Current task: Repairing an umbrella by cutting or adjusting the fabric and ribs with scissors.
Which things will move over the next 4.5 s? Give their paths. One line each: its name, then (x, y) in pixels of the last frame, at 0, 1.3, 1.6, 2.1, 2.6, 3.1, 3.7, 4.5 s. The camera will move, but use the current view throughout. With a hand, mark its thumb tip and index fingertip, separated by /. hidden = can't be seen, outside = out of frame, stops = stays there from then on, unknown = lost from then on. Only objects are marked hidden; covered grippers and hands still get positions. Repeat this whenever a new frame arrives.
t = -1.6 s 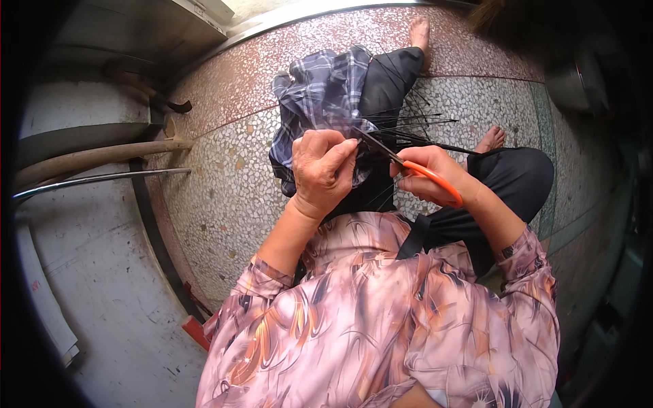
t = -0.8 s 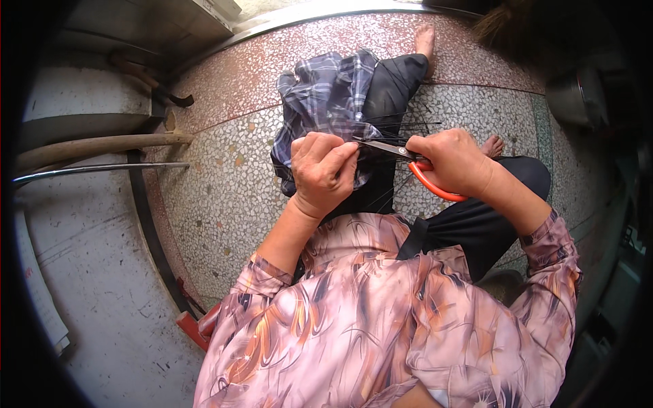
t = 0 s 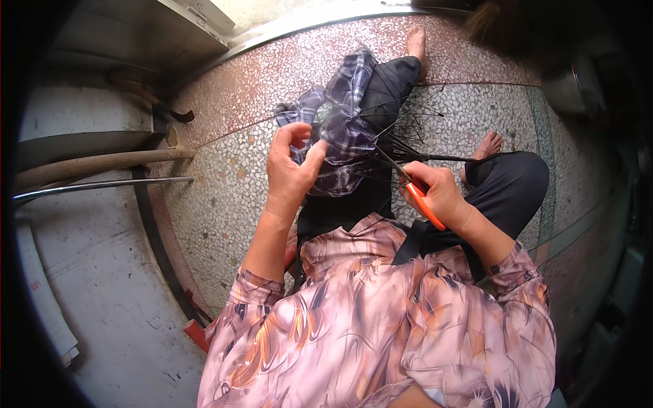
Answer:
orange-handled scissors: (410, 184) (396, 145) (410, 136) (397, 143) (403, 194) (393, 194) (395, 191) (399, 191)
plaid umbrella fabric: (337, 122) (303, 141) (311, 134) (306, 139) (286, 155) (291, 158) stops
black umbrella frame with ribs: (398, 151) (388, 159) (394, 158) (392, 158) (393, 158) (384, 161) stops
left hand: (321, 145)/(308, 132) (348, 159)/(354, 141) (361, 161)/(359, 157) (345, 157)/(349, 154) (344, 170)/(339, 166) (332, 178)/(327, 173) (332, 182)/(328, 178) (333, 183)/(331, 180)
right hand: (401, 190)/(402, 179) (389, 159)/(388, 137) (401, 151)/(400, 133) (387, 144)/(389, 123) (398, 212)/(405, 212) (391, 215)/(391, 211) (402, 213)/(397, 207) (406, 212)/(400, 210)

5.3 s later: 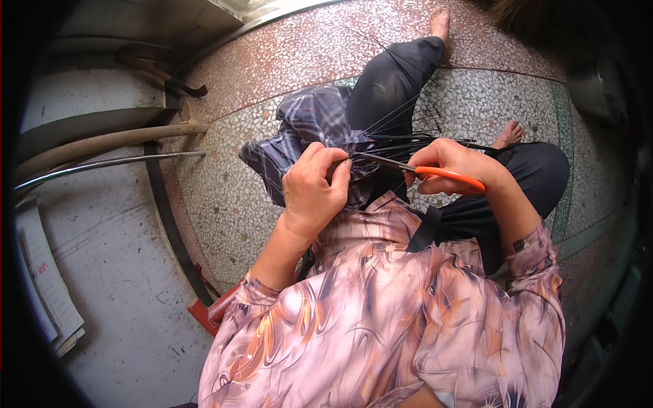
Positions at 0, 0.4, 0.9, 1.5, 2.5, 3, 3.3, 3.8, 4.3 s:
orange-handled scissors: (416, 169) (412, 171) (410, 170) (406, 168) (441, 142) (383, 128) (393, 116) (413, 113) (402, 128)
plaid umbrella fabric: (303, 133) (302, 133) (301, 133) (295, 141) (317, 140) (334, 161) (331, 161) (318, 155) (308, 162)
black umbrella frame with ribs: (403, 143) (401, 143) (398, 144) (390, 143) (401, 140) (418, 144) (409, 143) (413, 137) (396, 143)
right hand: (426, 194)/(414, 185) (424, 193)/(412, 185) (414, 198)/(406, 193) (408, 174)/(402, 161) (424, 153)/(416, 130) (384, 123)/(380, 106) (387, 122)/(388, 104) (407, 127)/(403, 102) (389, 142)/(394, 122)

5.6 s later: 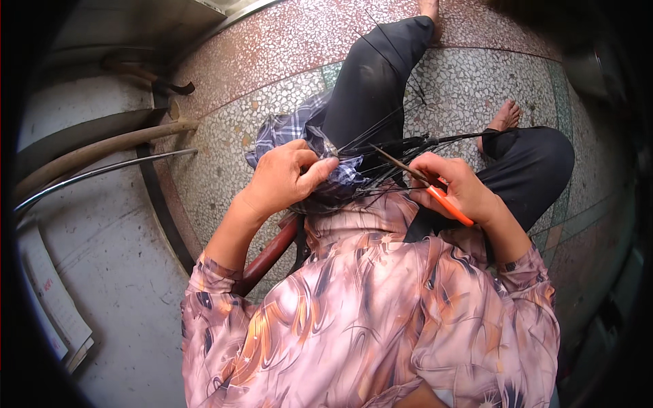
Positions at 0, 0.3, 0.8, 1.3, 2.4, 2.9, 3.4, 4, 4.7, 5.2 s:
orange-handled scissors: (425, 184) (393, 127) (375, 142) (412, 114) (421, 137) (458, 149) (462, 166) (462, 205) (412, 148) (389, 135)
plaid umbrella fabric: (306, 148) (304, 138) (302, 133) (320, 148) (313, 145) (316, 130) (305, 138) (302, 142) (312, 142) (312, 143)
black umbrella frame with ribs: (398, 151) (393, 148) (396, 150) (395, 140) (403, 142) (428, 145) (437, 164) (434, 169) (432, 154) (426, 162)
left hand: (325, 168)/(317, 160) (336, 163)/(327, 153) (328, 170)/(324, 159) (323, 156)/(319, 148) (289, 130)/(286, 130) (341, 154)/(340, 137) (381, 209)/(395, 154) (369, 174)/(370, 172) (379, 166)/(383, 141) (365, 168)/(376, 164)
right hand: (421, 189)/(413, 170) (392, 130)/(386, 111) (378, 150)/(370, 133) (402, 135)/(405, 110) (412, 148)/(417, 127) (448, 153)/(457, 129) (459, 167)/(464, 146) (457, 207)/(458, 184) (408, 152)/(411, 129) (393, 142)/(392, 122)

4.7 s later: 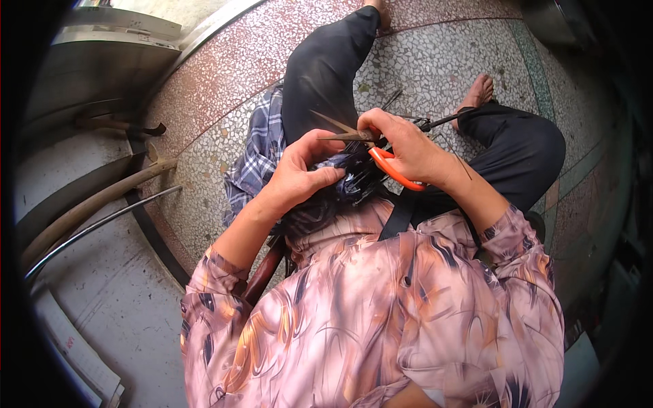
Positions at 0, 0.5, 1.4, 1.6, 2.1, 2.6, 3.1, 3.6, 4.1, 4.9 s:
orange-handled scissors: (371, 146) (349, 137) (354, 130) (349, 129) (392, 79) (376, 117) (430, 113) (423, 70) (413, 85) (501, 104)
plaid umbrella fabric: (270, 163) (270, 166) (263, 170) (261, 170) (260, 163) (260, 162) (229, 150) (260, 164) (267, 168) (277, 152)
black umbrella frame with ribs: (393, 148) (393, 156) (379, 161) (380, 158) (394, 146) (375, 160) (389, 162) (414, 151) (387, 114) (446, 42)
left hand: (340, 172)/(341, 146) (327, 177)/(336, 172) (324, 177)/(336, 168) (325, 177)/(335, 168) (341, 157)/(337, 152) (295, 189)/(291, 192) (343, 203)/(319, 149) (354, 206)/(355, 187) (322, 140)/(341, 147) (354, 98)/(401, 93)
right hand: (368, 151)/(366, 127) (354, 143)/(349, 124) (352, 144)/(348, 125) (343, 144)/(346, 121) (375, 85)/(388, 64) (371, 122)/(378, 101) (410, 105)/(427, 91) (406, 74)/(420, 55) (397, 81)/(407, 68) (496, 87)/(495, 83)

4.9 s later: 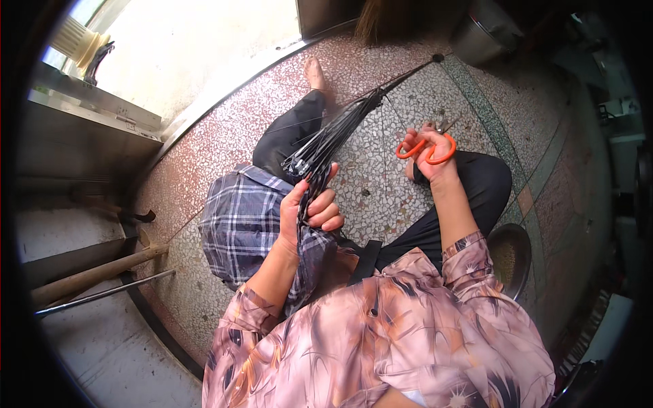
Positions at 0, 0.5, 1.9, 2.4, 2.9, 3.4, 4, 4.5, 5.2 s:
orange-handled scissors: (431, 143) (372, 127) (427, 76) (442, 67) (489, 100) (464, 97) (458, 103) hidden hidden
plaid umbrella fabric: (255, 224) (266, 221) (250, 247) (249, 241) (190, 161) (240, 46) (430, 123) (424, 127) (415, 132)
black umbrella frame with ribs: (347, 122) (364, 149) (362, 85) (442, 55) stops
left hand: (304, 176)/(337, 164) (352, 197)/(375, 191) (291, 219)/(292, 206) (244, 204)/(246, 198) (112, 116)/(112, 108) outside (417, 84)/(424, 81) (427, 83)/(429, 90) (418, 87)/(418, 91)
right hand: (422, 131)/(421, 127) (372, 106)/(355, 118) (421, 65)/(421, 69) (444, 64)/(441, 64) (467, 92)/(469, 97) (465, 101)/(465, 98) (460, 113)/(463, 102) (457, 106)/(455, 100) (474, 103)/(469, 105)

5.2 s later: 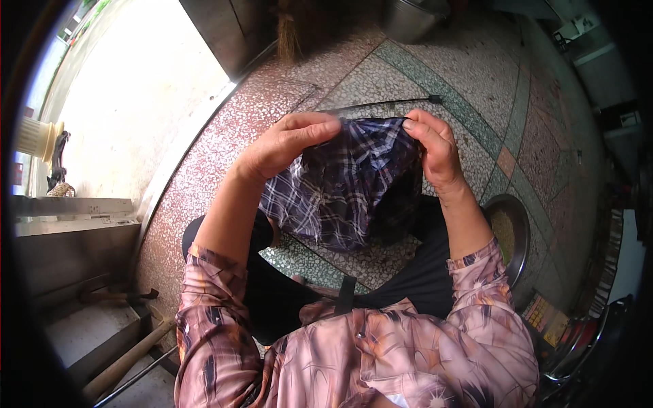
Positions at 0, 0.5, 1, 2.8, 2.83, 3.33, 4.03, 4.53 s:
plaid umbrella fabric: (347, 184) (345, 188) (338, 199) (328, 207) (329, 207) (329, 206) (323, 206) (300, 210)
left hand: (336, 134)/(341, 131) (345, 151)/(343, 141) (338, 150)/(341, 140) (342, 156)/(340, 145) (344, 156)/(341, 145) (346, 153)/(341, 141) (347, 157)/(345, 149) (263, 156)/(264, 155)
right hand: (410, 123)/(404, 126) (400, 128)/(393, 122) (374, 158)/(372, 153) (364, 159)/(364, 142) (365, 158)/(365, 142) (365, 152)/(367, 142) (361, 149)/(356, 140) (349, 128)/(340, 120)

